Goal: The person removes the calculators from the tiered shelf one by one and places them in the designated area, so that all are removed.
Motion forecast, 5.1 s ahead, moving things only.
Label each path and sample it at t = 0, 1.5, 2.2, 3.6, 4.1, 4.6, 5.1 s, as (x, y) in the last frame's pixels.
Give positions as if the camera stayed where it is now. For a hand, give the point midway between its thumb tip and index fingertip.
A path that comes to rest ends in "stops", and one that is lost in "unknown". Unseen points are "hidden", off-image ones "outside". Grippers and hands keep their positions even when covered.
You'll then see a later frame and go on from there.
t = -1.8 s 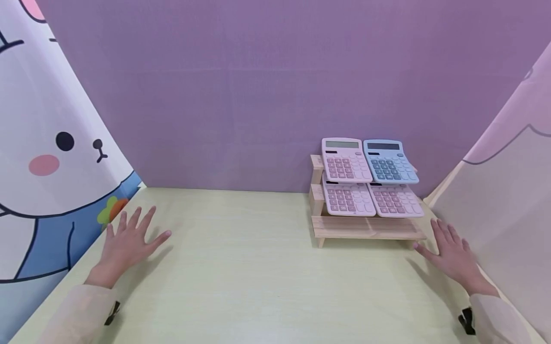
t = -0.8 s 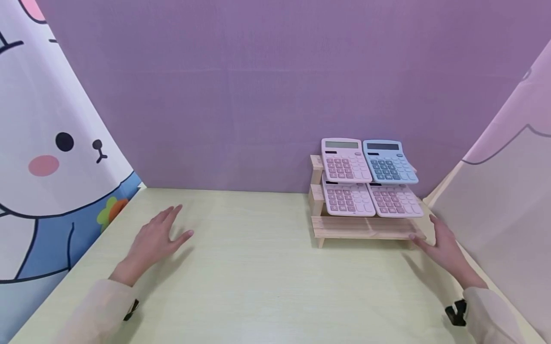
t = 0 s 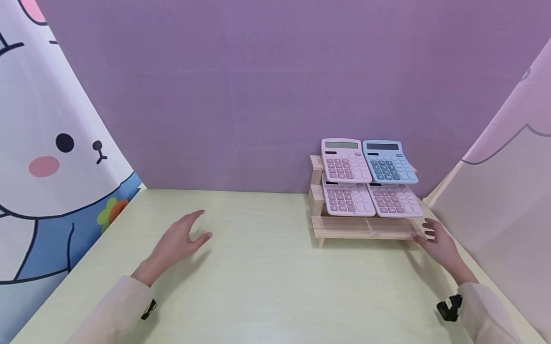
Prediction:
left hand: (205, 223) (260, 229) (291, 230) (314, 224) stops

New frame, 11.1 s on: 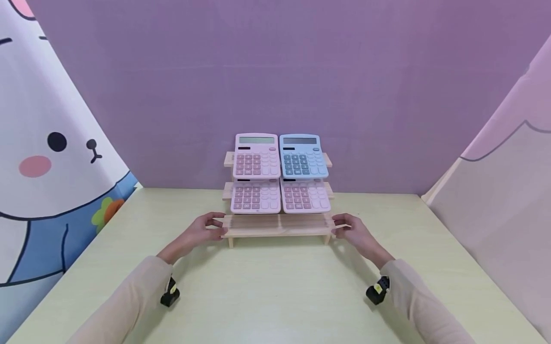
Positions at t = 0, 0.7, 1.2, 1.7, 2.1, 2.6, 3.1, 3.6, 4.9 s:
right hand: (332, 226) (335, 224) (340, 210) (342, 189) (333, 181) (326, 174) stops

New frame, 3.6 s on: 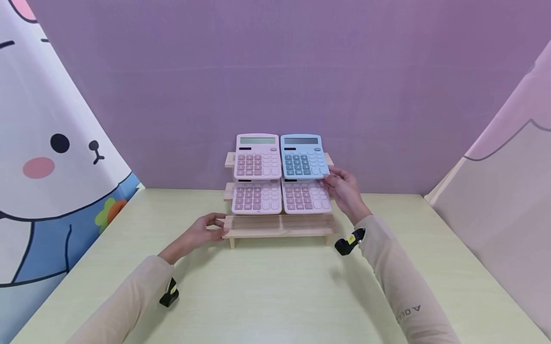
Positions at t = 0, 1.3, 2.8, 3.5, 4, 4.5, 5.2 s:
blue calculator: (304, 157) (305, 156) (332, 158) (353, 163) (361, 167) (363, 179) (360, 196)
right hand: (325, 172) (326, 171) (353, 175) (374, 179) (383, 184) (386, 195) (380, 211)

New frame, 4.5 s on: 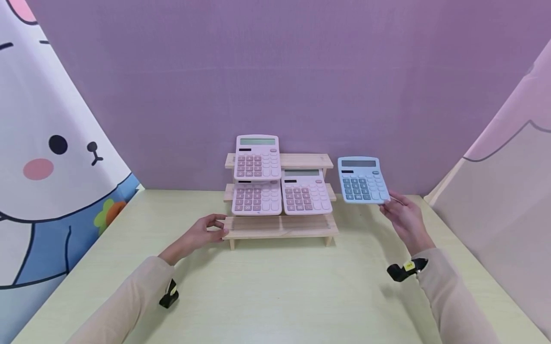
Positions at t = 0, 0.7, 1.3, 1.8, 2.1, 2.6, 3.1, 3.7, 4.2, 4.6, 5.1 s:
blue calculator: (362, 180) (359, 197) (356, 206) (356, 208) stops
right hand: (385, 196) (380, 212) (376, 219) (377, 221) stops

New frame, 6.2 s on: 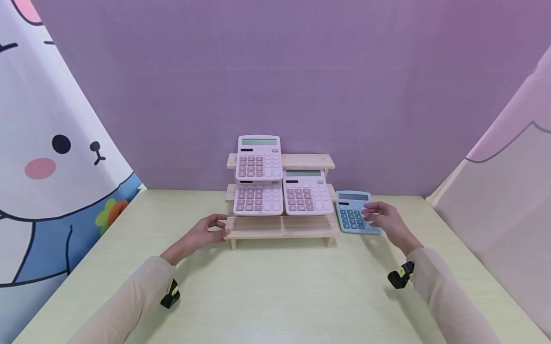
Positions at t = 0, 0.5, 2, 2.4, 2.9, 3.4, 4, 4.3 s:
right hand: (365, 211) (350, 203) (300, 185) (289, 180) (281, 175) stops

